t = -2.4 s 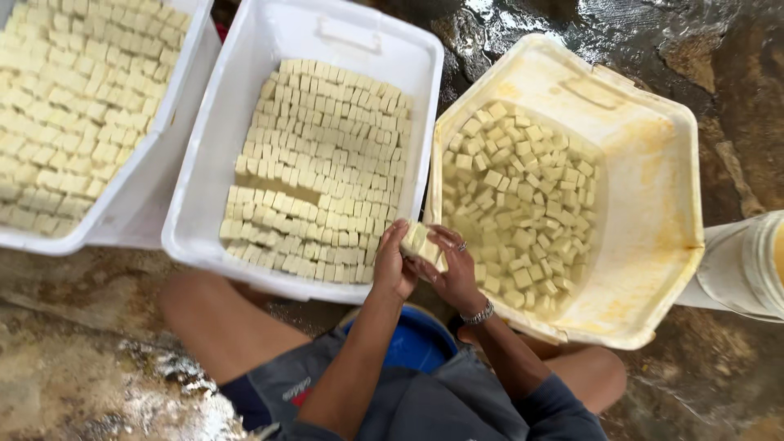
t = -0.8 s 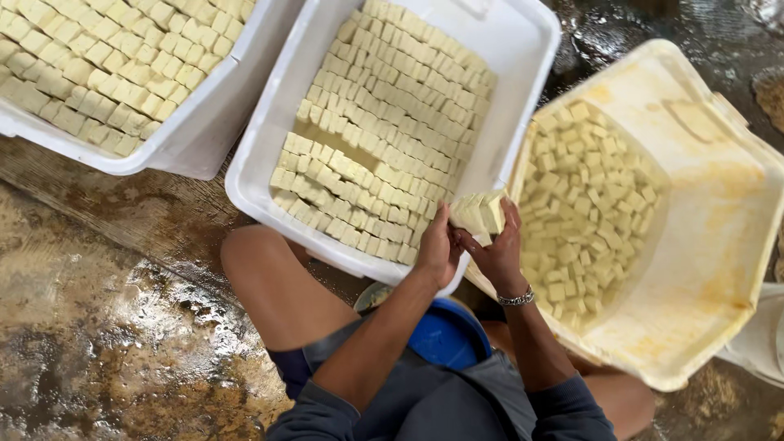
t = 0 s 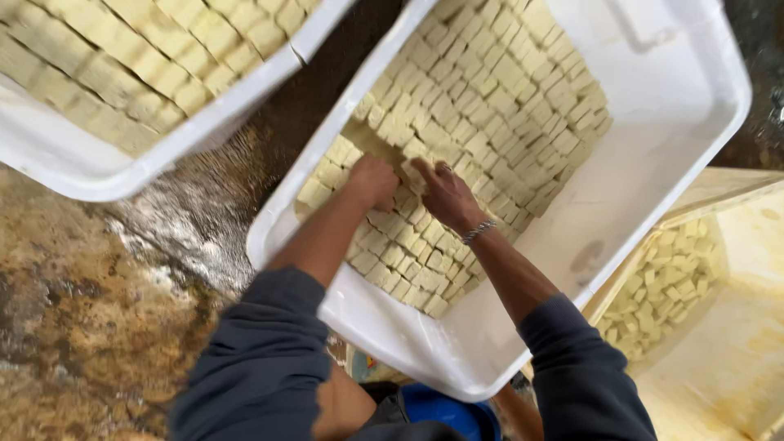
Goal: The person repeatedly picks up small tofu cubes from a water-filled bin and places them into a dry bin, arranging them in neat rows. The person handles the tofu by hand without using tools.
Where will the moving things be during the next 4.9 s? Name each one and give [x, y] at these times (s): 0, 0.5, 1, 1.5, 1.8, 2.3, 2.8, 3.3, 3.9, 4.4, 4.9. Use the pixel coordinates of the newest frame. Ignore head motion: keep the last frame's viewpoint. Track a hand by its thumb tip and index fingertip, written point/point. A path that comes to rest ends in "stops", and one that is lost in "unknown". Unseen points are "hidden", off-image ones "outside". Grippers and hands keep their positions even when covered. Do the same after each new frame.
handful of pale tofu cubes: [412, 180] [405, 192] [402, 193] [399, 175] [423, 167] stops
handful of pale tofu cubes: hidden hidden hidden hidden hidden hidden [522, 233] [517, 256] [517, 288] [512, 297] [517, 299]
left hand: [381, 202]/[373, 194] [380, 209]/[380, 196] [390, 193]/[386, 185] [386, 185]/[381, 184] [419, 170]/[411, 154] [582, 227]/[563, 222] [588, 237]/[566, 240] [594, 242]/[571, 241] [597, 242]/[576, 244] [591, 240]/[569, 243] [591, 237]/[568, 244]
right hand: [429, 191]/[415, 161] [419, 191]/[404, 170] [399, 202]/[410, 167] [386, 231]/[398, 187] [524, 307]/[543, 284] [579, 261]/[577, 252] [517, 240]/[530, 233] [516, 258]/[525, 242] [512, 304]/[514, 283] [510, 312]/[512, 292] [517, 308]/[522, 287]

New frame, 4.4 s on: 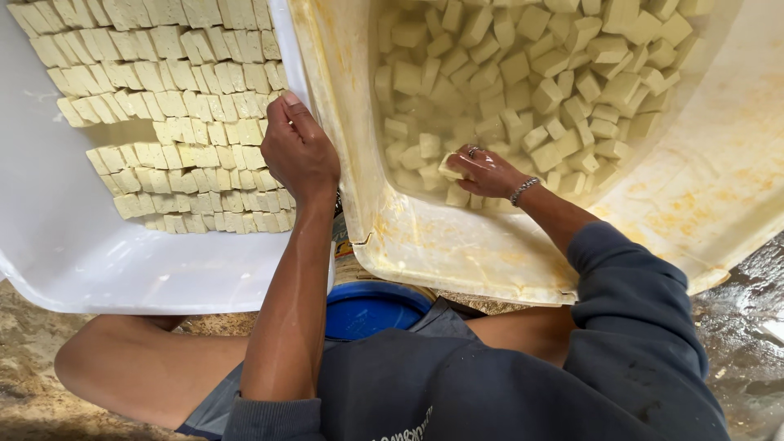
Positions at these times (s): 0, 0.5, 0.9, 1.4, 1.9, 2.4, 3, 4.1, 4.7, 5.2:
handful of pale tofu cubes: [452, 167] [460, 165] [440, 122] [437, 117] [378, 173] [119, 194] [134, 133] hidden hidden hidden
left hand: [288, 94]/[304, 109] [283, 90]/[300, 111] [279, 93]/[294, 103] [292, 87]/[303, 91] [281, 147]/[302, 130] [89, 227]/[128, 186] outside outside outside [97, 178]/[120, 178]
right hand: [460, 184]/[449, 161] [467, 175]/[457, 147] [423, 122]/[449, 96] [423, 126]/[454, 92] [362, 196]/[407, 142] [127, 241]/[108, 163] [165, 164]/[155, 152] [142, 207]/[113, 178] [141, 179]/[140, 169] [262, 92]/[240, 75]

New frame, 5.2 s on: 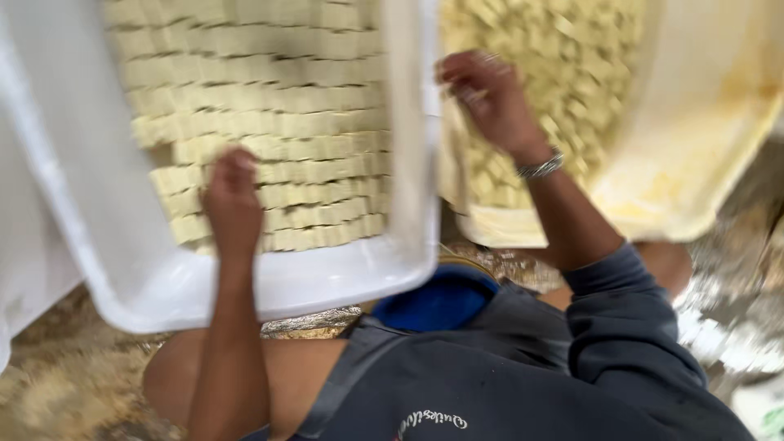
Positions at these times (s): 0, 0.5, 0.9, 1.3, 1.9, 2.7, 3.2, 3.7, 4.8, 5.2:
handful of pale tofu cubes: hidden hidden hidden hidden [479, 139] [102, 115] hidden hidden hidden hidden
left hand: [245, 160]/[255, 164] [401, 207]/[377, 191] [399, 208]/[376, 194] [405, 205]/[381, 192] [404, 176]/[386, 174] [53, 107]/outside [113, 141]/[90, 106] [145, 138]/[137, 111] [203, 132]/[184, 107] [406, 120]/[350, 97]
right hand: [454, 86]/[443, 74] [436, 197]/[446, 162] [430, 183]/[442, 159] [420, 180]/[428, 167] [476, 146]/[491, 115] [119, 123]/[94, 92] [184, 141]/[174, 127] [159, 140]/[164, 137] [187, 195]/[169, 152] [554, 157]/[558, 149]

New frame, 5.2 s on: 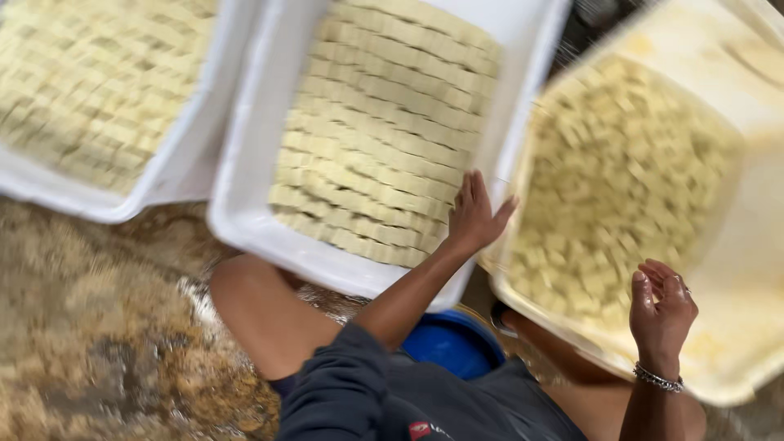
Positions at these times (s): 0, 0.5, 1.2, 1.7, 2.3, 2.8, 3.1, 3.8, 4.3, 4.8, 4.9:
handful of pale tofu cubes: hidden hidden [607, 251] [567, 252] [527, 261] [518, 257] [498, 263] [538, 277] [489, 294] [393, 275] [398, 270]
left hand: [512, 203]/[473, 173] [496, 195]/[458, 176] [510, 195]/[480, 172] [514, 197]/[486, 173] [511, 196]/[482, 172] [509, 197]/[481, 173] [515, 199]/[488, 176] [541, 214]/[511, 186] [392, 208]/[393, 206] [405, 250]/[391, 263] [409, 250]/[396, 262]
right hand: [638, 273]/[644, 268] [625, 267]/[620, 263] [571, 266]/[576, 254] [542, 268]/[538, 248] [497, 274]/[497, 251] [483, 265]/[500, 249] [470, 276]/[484, 261] [508, 292]/[520, 271] [470, 301]/[481, 239] [414, 289]/[395, 274] [413, 288]/[399, 279]

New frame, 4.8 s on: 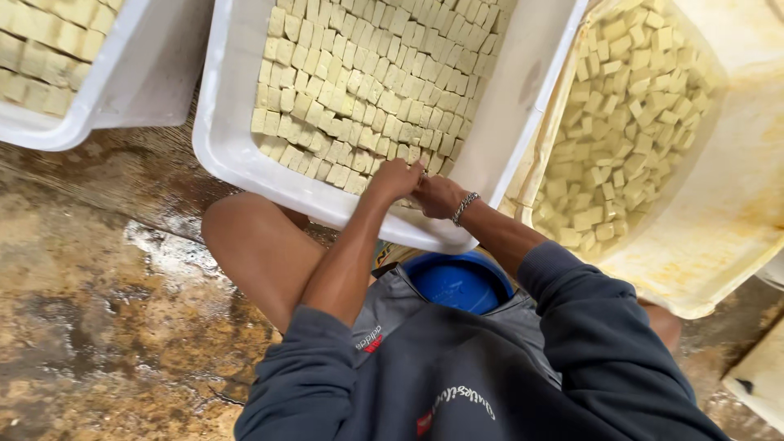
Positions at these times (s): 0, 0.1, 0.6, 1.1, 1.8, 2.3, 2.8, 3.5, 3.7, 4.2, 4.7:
handful of pale tofu cubes: [418, 184] [423, 180] [417, 195] hidden hidden hidden hidden [401, 186] stops
handful of pale tofu cubes: hidden hidden hidden hidden hidden hidden hidden [507, 167] [495, 168] [501, 160] [492, 137]
left hand: [422, 163]/[405, 178] [427, 162]/[409, 177] [424, 160]/[405, 181] [404, 170]/[389, 193] [552, 83]/[503, 82] [555, 61]/[528, 93] [556, 70]/[528, 82] stops
right hand: [426, 204]/[407, 191] [425, 205]/[410, 196] [428, 210]/[431, 202] [404, 208]/[406, 209] [564, 197]/[558, 185] [529, 207]/[526, 195] [538, 176]/[547, 159] [503, 181]/[512, 164] [499, 181]/[505, 158] [493, 172]/[510, 148] [477, 156]/[497, 124]

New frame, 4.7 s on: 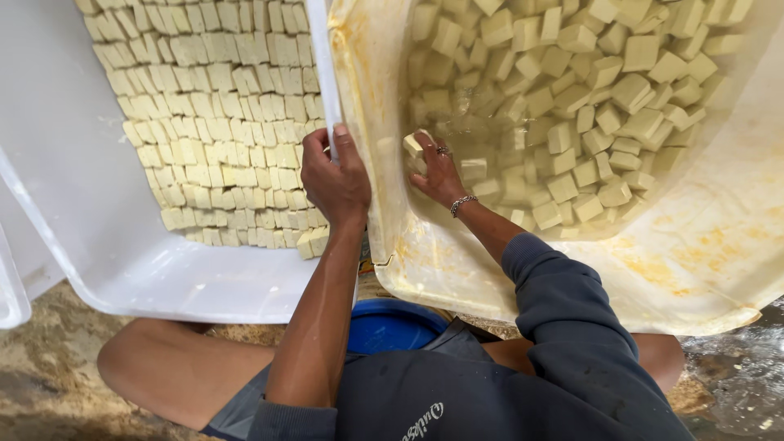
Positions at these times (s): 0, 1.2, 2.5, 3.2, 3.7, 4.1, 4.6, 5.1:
handful of pale tofu cubes: [418, 147] [407, 253] [291, 350] [286, 298] [301, 262] [327, 259] [335, 263] [313, 250]
left hand: [337, 127]/[332, 137] [307, 190]/[315, 169] [273, 305]/[307, 303] [262, 285]/[324, 267] [281, 226]/[288, 225] [322, 223]/[336, 236] [328, 219]/[333, 223] [303, 217]/[309, 219]
right hand: [410, 173]/[415, 133] [395, 270]/[439, 224] [287, 367]/[276, 362] [291, 327]/[266, 309] [322, 266]/[305, 242] [346, 261]/[324, 252] [338, 275]/[332, 248] [305, 291]/[300, 262]

